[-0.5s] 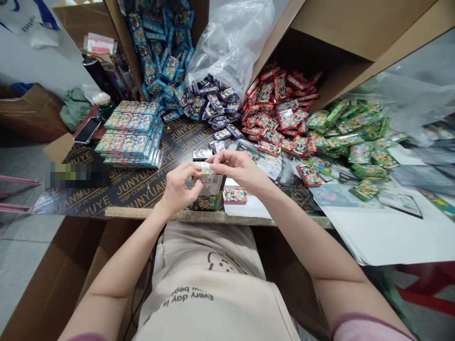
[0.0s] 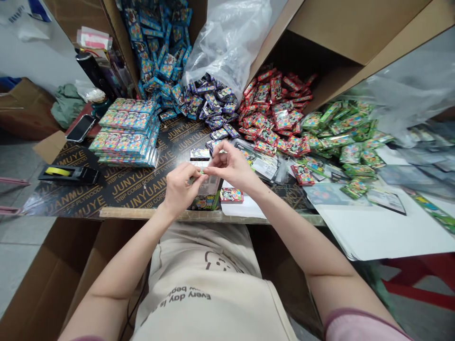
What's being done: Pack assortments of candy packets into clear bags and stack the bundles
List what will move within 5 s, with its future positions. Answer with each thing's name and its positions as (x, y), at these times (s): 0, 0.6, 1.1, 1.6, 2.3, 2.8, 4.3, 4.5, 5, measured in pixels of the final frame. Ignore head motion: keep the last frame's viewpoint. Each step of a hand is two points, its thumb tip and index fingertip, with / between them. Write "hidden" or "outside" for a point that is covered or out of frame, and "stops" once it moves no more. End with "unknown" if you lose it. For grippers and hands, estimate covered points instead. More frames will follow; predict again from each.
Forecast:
clear bag of assorted candy packets: (206, 188) (183, 180) (171, 185) (192, 179) (199, 184) (194, 184) (118, 135) (113, 137) (113, 134)
left hand: (205, 174)/(202, 179) (171, 176)/(172, 155) (185, 201)/(195, 181) (187, 165)/(189, 151) (197, 173)/(194, 174) (205, 181)/(197, 175) (102, 147)/(108, 140) (106, 150)/(114, 140) (138, 142)/(133, 133)
right hand: (201, 168)/(208, 158) (225, 181)/(223, 180) (226, 180)/(222, 183) (225, 180)/(221, 184) (214, 154)/(217, 158) (192, 168)/(201, 171) (239, 199)/(242, 191) (240, 197)/(243, 191) (234, 196)/(246, 181)

